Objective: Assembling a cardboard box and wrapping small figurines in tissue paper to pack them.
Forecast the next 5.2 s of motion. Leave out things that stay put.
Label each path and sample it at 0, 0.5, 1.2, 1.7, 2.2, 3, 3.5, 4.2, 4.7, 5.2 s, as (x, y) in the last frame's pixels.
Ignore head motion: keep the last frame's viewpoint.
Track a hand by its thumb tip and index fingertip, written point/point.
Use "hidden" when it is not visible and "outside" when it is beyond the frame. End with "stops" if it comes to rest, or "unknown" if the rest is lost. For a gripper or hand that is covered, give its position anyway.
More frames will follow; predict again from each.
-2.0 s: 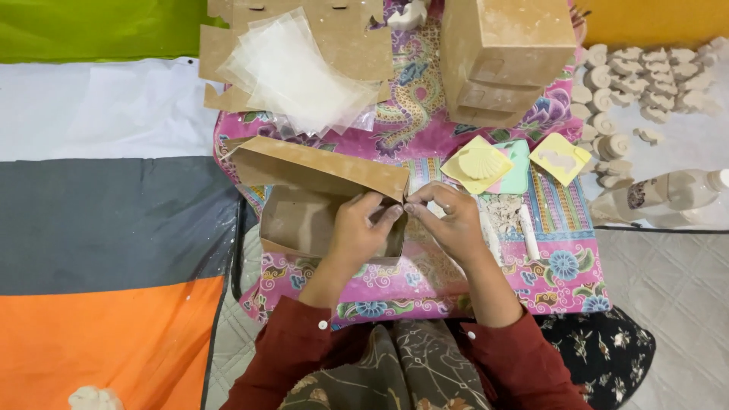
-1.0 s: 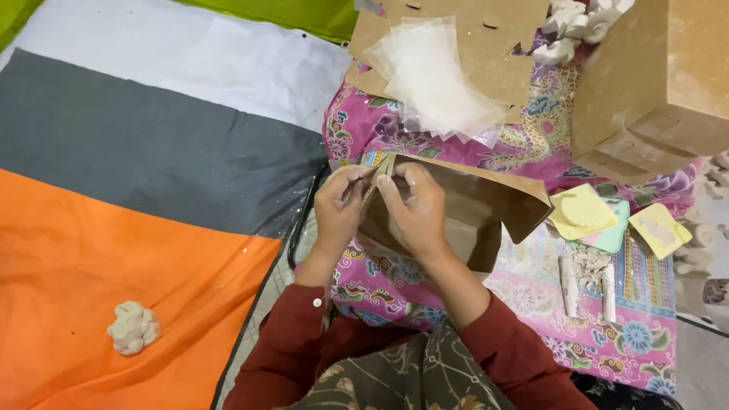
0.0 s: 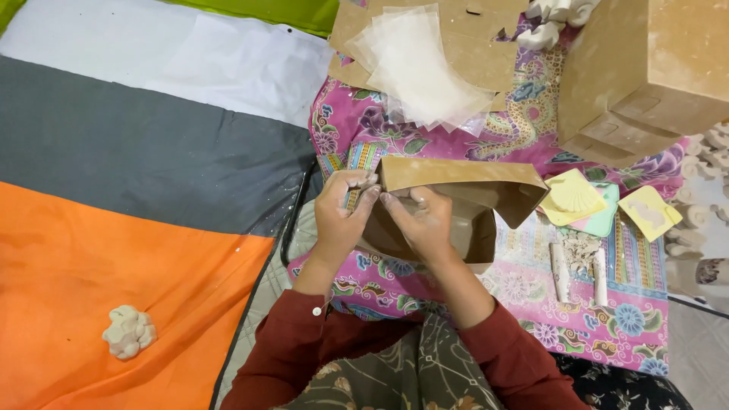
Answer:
open brown cardboard box with hinged lid: (449, 210) (449, 210) (453, 214) (455, 213) (460, 218) (457, 212) (449, 198) (443, 202) (444, 171) (451, 175)
left hand: (378, 186)/(369, 184) (383, 187)/(374, 186) (387, 193)/(377, 194) (380, 189)/(383, 187) (388, 197)/(383, 174) (388, 183)/(383, 172) (397, 189)/(387, 151) (391, 176)/(385, 168) (398, 150)/(390, 143) (405, 150)/(398, 142)
right hand: (381, 196)/(390, 203) (385, 197)/(393, 197) (392, 201)/(397, 183) (390, 198)/(393, 208) (393, 214)/(408, 213) (547, 200)/(554, 196) (516, 208)/(544, 172) (522, 180)/(525, 173) (525, 136)/(530, 148) (531, 151)/(540, 163)

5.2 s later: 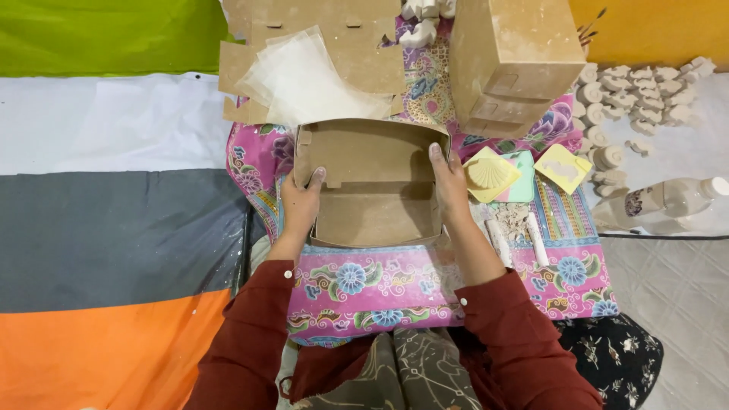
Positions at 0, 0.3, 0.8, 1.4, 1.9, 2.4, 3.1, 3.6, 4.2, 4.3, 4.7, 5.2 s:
white plaster figurine: hidden hidden hidden hidden hidden hidden (406, 166) (453, 236) (439, 236) (439, 236) (461, 238) (465, 251)
white rolled paper tube: (499, 243) (499, 243) (499, 243) (499, 243) (499, 243) (499, 243) (499, 243) (499, 243) (499, 243) (499, 243) (516, 227) (492, 234)
left hand: (322, 171)/(315, 164) (321, 174)/(315, 169) (317, 183)/(309, 174) (302, 190)/(298, 169) (273, 185)/(285, 170) (277, 183)/(288, 171) (267, 188)/(250, 170) (449, 263)/(439, 235) (431, 242)/(435, 236) (434, 240)/(437, 235) (457, 235)/(459, 224) (462, 245)/(467, 223)
right hand: (433, 145)/(451, 151) (429, 149)/(446, 152) (440, 158)/(453, 150) (401, 71)/(400, 59) outside outside (431, 138)/(414, 140) (461, 237)/(461, 221) (545, 246)/(551, 238) (513, 254)/(523, 247) (512, 244)/(525, 233) (498, 246)/(501, 233)

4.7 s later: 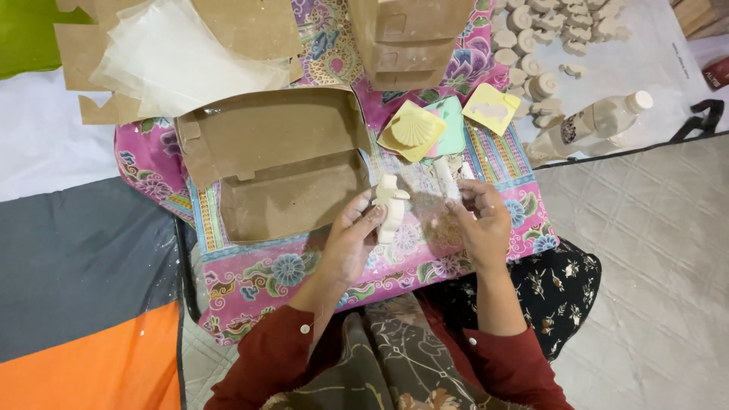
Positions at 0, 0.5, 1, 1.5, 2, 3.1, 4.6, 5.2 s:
white plaster figurine: (390, 208) (398, 220) (406, 225) (405, 222) (393, 203) (386, 192) (373, 185) (397, 191)
white rolled paper tube: (448, 183) (422, 197) (413, 195) (419, 193) (423, 195) (405, 206) (378, 209) (404, 200)
left hand: (383, 207)/(386, 193) (393, 215)/(397, 189) (396, 220)/(401, 199) (397, 213)/(404, 189) (382, 202)/(388, 180) (381, 193)/(385, 168) (351, 171)/(381, 178) (375, 167)/(404, 179)
right hand: (446, 202)/(458, 188) (428, 209)/(429, 195) (424, 204)/(422, 193) (427, 201)/(427, 189) (434, 206)/(436, 200) (416, 213)/(417, 208) (383, 214)/(388, 204) (406, 216)/(412, 205)

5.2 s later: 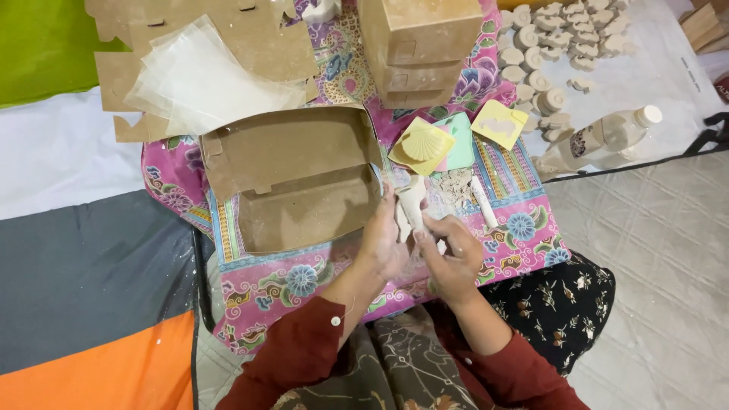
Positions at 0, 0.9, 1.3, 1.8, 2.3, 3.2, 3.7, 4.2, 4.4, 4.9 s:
white plaster figurine: (408, 205) (423, 223) (416, 226) (405, 214) (409, 209) (391, 200) (398, 199) stops
white rolled paper tube: (415, 214) (434, 204) (432, 210) (443, 207) (452, 197) (398, 214) (415, 205) (398, 216) (403, 219) (398, 214)
left hand: (386, 183)/(414, 194) (428, 225)/(431, 210) (425, 233)/(420, 199) (410, 228)/(406, 192) (409, 223)/(413, 194) (368, 179)/(404, 184) (377, 174)/(413, 173) (378, 169)/(417, 171) stops
right hand: (416, 229)/(422, 219) (446, 221)/(450, 208) (449, 224)/(452, 211) (466, 221)/(467, 212) (452, 216)/(463, 211) (399, 222)/(402, 210) (421, 214)/(425, 204) (405, 223)/(408, 217) (405, 226)/(409, 223) (404, 226)/(406, 227)

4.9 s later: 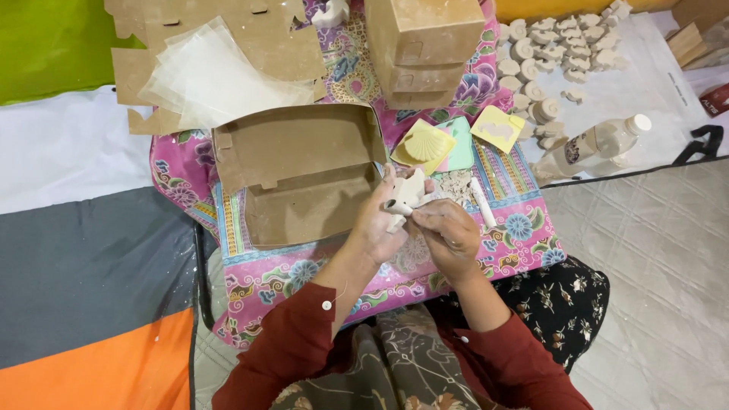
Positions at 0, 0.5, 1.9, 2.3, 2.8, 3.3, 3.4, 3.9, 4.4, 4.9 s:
white plaster figurine: (406, 196) (397, 192) (390, 192) (394, 196) (404, 210) (403, 210) (400, 212) (402, 208) (404, 206) (408, 204)
white rolled paper tube: (402, 208) (413, 210) (432, 211) (407, 202) (417, 182) (412, 174) (410, 179) (427, 188) (413, 188) (425, 181)
left hand: (385, 164)/(416, 170) (373, 163)/(407, 163) (369, 164)/(396, 160) (386, 172)/(401, 171) (399, 183)/(406, 182) (402, 178)/(412, 182) (399, 181)/(408, 184) (409, 183)/(411, 183) (403, 174)/(414, 177) (404, 168)/(410, 197)
right hand: (408, 220)/(410, 221) (419, 219)/(418, 225) (434, 223)/(435, 223) (414, 212)/(414, 209) (422, 197)/(422, 194) (423, 183)/(423, 174) (422, 189)/(421, 179) (422, 205)/(429, 190) (419, 201)/(422, 192) (427, 201)/(428, 193)

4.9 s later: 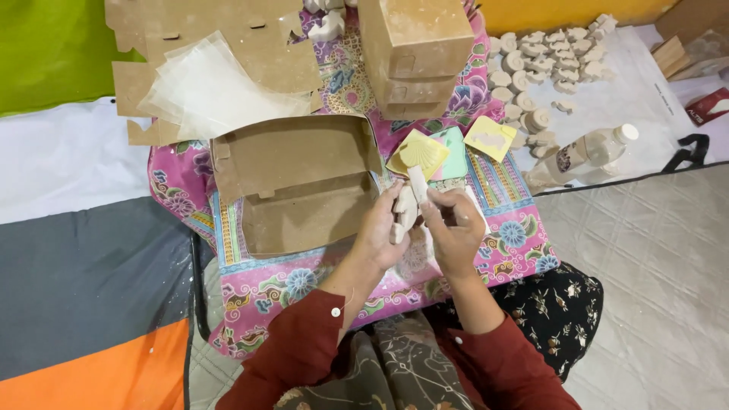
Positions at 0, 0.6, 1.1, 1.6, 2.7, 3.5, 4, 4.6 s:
white plaster figurine: (404, 211) (397, 204) (405, 214) (391, 203) (400, 206) (390, 199) (388, 195) (394, 202)
white rolled paper tube: (420, 188) (408, 210) (422, 195) (406, 224) (409, 224) (405, 218) (397, 223) (400, 212)
left hand: (400, 175)/(406, 203) (388, 177)/(409, 172) (401, 178)/(410, 198) (392, 176)/(405, 169) (405, 182)/(413, 174) (386, 178)/(383, 171) (385, 179)/(379, 172) (391, 182)/(392, 179)
right hand: (423, 207)/(424, 200) (412, 225)/(417, 220) (422, 214)/(427, 212) (417, 235)/(414, 232) (424, 233)/(420, 228) (410, 233)/(413, 227) (403, 242)/(403, 236) (408, 226)/(408, 217)

